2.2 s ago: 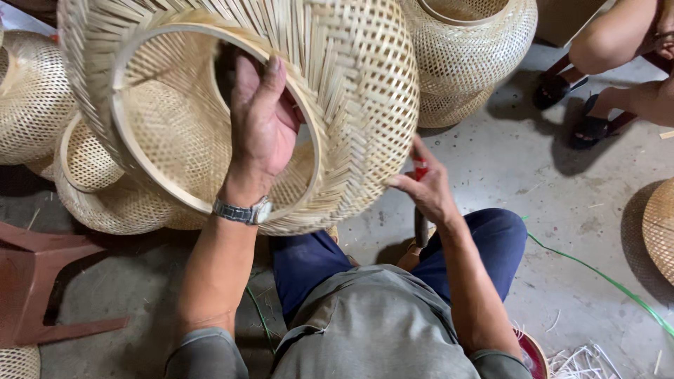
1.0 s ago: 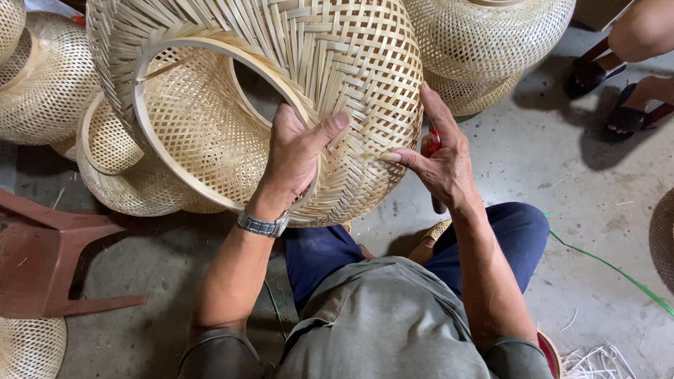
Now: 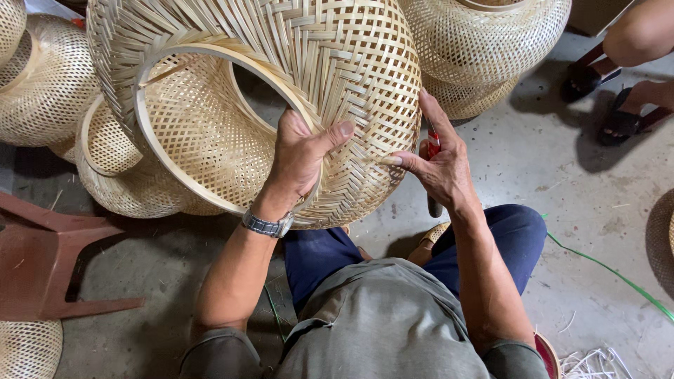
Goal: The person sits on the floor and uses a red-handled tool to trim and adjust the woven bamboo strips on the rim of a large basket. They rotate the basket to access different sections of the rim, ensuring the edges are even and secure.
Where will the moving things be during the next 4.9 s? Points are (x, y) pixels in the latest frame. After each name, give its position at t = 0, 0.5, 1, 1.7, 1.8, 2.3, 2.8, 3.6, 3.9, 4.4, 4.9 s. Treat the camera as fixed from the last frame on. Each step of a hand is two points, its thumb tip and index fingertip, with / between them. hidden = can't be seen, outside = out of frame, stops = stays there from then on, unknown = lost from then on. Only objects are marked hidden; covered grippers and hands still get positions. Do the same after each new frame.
large woven bamboo basket: (255, 89) (252, 91) (255, 88) (262, 84) (264, 82) (258, 84) (253, 87) (280, 93) (234, 74) (238, 79) (234, 80)
red-handled knife: (433, 165) (433, 164) (432, 169) (437, 173) (435, 174) (436, 166) (448, 147) (468, 171) (446, 179) (429, 178) (417, 185)
left hand: (350, 126)/(347, 112) (341, 125)/(332, 136) (332, 111)/(317, 128) (325, 98)/(307, 130) (323, 93)/(306, 97) (348, 111)/(329, 96) (342, 116)/(328, 101) (239, 55)/(260, 60) (268, 18)/(273, 28) (265, 38)/(270, 35) (252, 37)/(253, 23)
right hand: (392, 160)/(426, 92) (393, 161)/(426, 94) (392, 165)/(423, 98) (396, 167)/(430, 103) (395, 168)/(429, 105) (370, 154)/(394, 85) (397, 123)/(430, 71) (427, 157)/(462, 92) (406, 156)/(437, 110) (390, 152)/(415, 111) (377, 163)/(397, 117)

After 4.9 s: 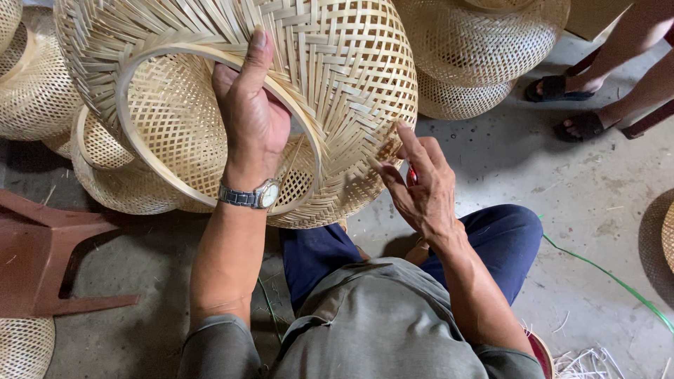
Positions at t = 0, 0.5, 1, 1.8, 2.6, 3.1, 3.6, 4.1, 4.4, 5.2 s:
large woven bamboo basket: (238, 84) (228, 85) (230, 86) (230, 87) (218, 87) (209, 89) (194, 94) (201, 91) (184, 92) (185, 92)
red-handled knife: (419, 189) (419, 189) (403, 193) (405, 186) (423, 178) (409, 178) (415, 213) (416, 196) (401, 179) (377, 170)
left hand: (258, 42)/(258, 28) (231, 38)/(235, 27) (237, 37)/(240, 28) (246, 42)/(244, 32) (253, 38)/(250, 16) (291, 85)/(277, 83) (252, 70)/(248, 38) (272, 89)/(261, 75) (284, 90)/(262, 52) (298, 108)/(288, 85)
right hand: (379, 167)/(400, 122) (379, 168)/(390, 137) (357, 182)/(372, 132) (364, 167)/(374, 141) (391, 154)/(416, 122) (373, 155)/(404, 110) (413, 170)/(401, 168) (416, 159)/(401, 150) (380, 160)/(381, 141) (348, 138)/(343, 135)

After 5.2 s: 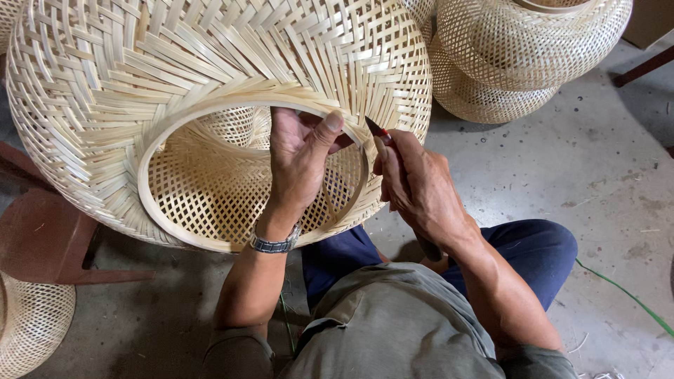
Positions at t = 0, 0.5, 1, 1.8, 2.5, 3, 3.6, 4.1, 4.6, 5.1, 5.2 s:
large woven bamboo basket: (221, 93) (219, 95) (239, 111) (263, 111) (331, 89) (378, 74) (363, 84) (377, 79) (356, 83) (337, 93) (321, 95)
red-handled knife: (409, 187) (413, 182) (415, 188) (440, 201) (460, 208) (485, 220) (467, 224) (473, 224) (462, 227) (443, 211) (440, 208)
left hand: (334, 118)/(325, 90) (346, 120)/(337, 94) (356, 125)/(351, 99) (365, 139)/(365, 107) (433, 131)/(437, 114) (472, 142)/(475, 118) (454, 142)/(456, 108) (463, 143)/(466, 113) (439, 145)/(446, 118) (415, 148)/(415, 116) (407, 151)/(398, 98)
right hand: (381, 151)/(375, 146) (384, 138)/(386, 148) (396, 135)/(394, 156) (406, 145)/(411, 170) (449, 151)/(443, 168) (484, 163)/(473, 175) (465, 162)/(457, 179) (474, 166)/(465, 185) (462, 167)/(451, 185) (436, 152)/(426, 172) (430, 151)/(422, 172)

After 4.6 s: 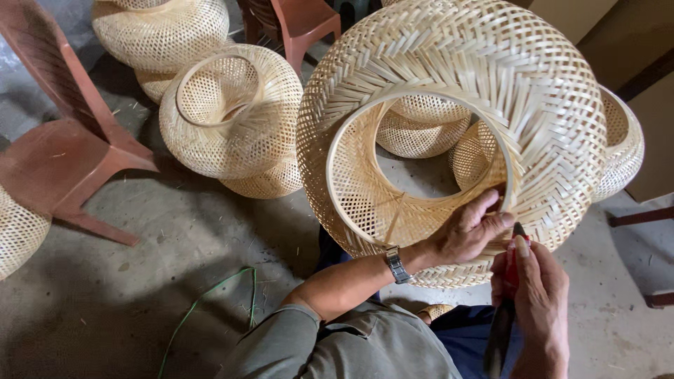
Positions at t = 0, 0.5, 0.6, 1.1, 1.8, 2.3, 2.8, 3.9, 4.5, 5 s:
large woven bamboo basket: (451, 139) (431, 140) (423, 137) (413, 127) (397, 124) (402, 119) (401, 126) (403, 125) (403, 124) (403, 118)
red-handled knife: (508, 295) (502, 274) (504, 270) (514, 275) (513, 287) (513, 285) (510, 288) (514, 287) (512, 283) (510, 272)
left hand: (512, 216)/(519, 196) (482, 211)/(490, 184) (478, 211)/(488, 165) (475, 210)/(477, 158) (472, 212)/(471, 162) (476, 209)/(472, 161) (487, 213)/(484, 187) (479, 207)/(478, 181) (481, 208)/(479, 189) (479, 199)/(475, 152)
right hand: (524, 241)/(505, 254) (513, 221)/(492, 235) (511, 218)/(491, 234) (515, 212)/(494, 237) (515, 218)/(488, 231) (506, 213)/(491, 239) (508, 214)/(490, 232) (509, 209)/(486, 227) stops

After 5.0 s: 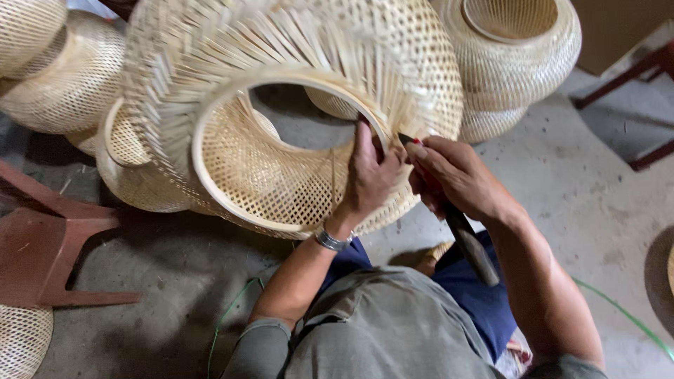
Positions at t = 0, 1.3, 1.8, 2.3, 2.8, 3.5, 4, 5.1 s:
large woven bamboo basket: (293, 95) (284, 99) (285, 99) (284, 99) (280, 100) (283, 97) (282, 97) (275, 97)
red-handled knife: (447, 206) (449, 192) (447, 191) (448, 189) (433, 183) (443, 184) (446, 178) (445, 192)
left hand: (399, 145)/(379, 100) (392, 147)/(373, 103) (392, 149)/(372, 101) (393, 147)/(373, 101) (393, 144)/(376, 106) (394, 144)/(378, 107) (394, 146)/(379, 108) (396, 146)/(384, 114)
right hand: (419, 144)/(410, 167) (408, 164)/(415, 159) (410, 162)/(415, 156) (408, 163)/(419, 163) (407, 155)/(415, 158) (416, 154)/(423, 162) (413, 142)/(419, 157) (417, 134)/(413, 168)

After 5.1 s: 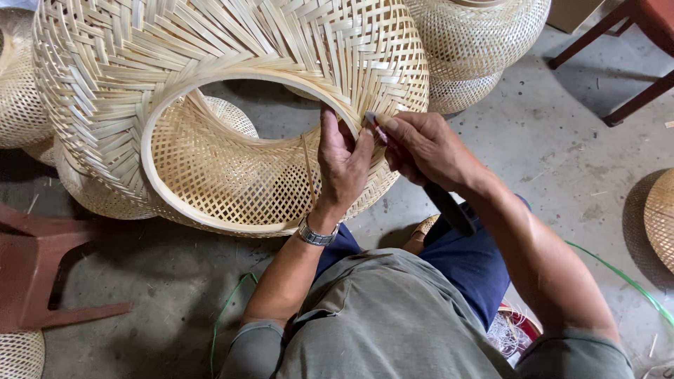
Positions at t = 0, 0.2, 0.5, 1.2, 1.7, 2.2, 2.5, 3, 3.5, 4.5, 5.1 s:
large woven bamboo basket: (232, 86) (238, 87) (232, 86) (249, 90) (264, 91) (265, 94) (264, 94) (261, 96) (266, 92) (237, 94) (236, 95)
red-handled knife: (420, 173) (422, 158) (433, 159) (425, 174) (436, 159) (445, 189) (431, 185) (430, 183) (435, 181) (419, 167) (424, 162)
left hand: (368, 129)/(352, 96) (362, 134)/(349, 98) (338, 125)/(322, 101) (339, 119)/(323, 102) (344, 131)/(335, 140) (347, 114)/(339, 138) (345, 115)/(344, 137) (332, 111)/(340, 139) (322, 110)/(339, 117) (343, 128)/(350, 124) (346, 130)/(350, 127)
right hand: (387, 114)/(387, 151) (384, 127)/(393, 149) (412, 135)/(413, 132) (395, 150)/(427, 106) (387, 148)/(443, 93) (393, 164)/(418, 129) (381, 168)/(398, 136) (379, 169)/(400, 136) (394, 164)/(406, 135) (385, 138)/(393, 145) (388, 133)/(400, 146)

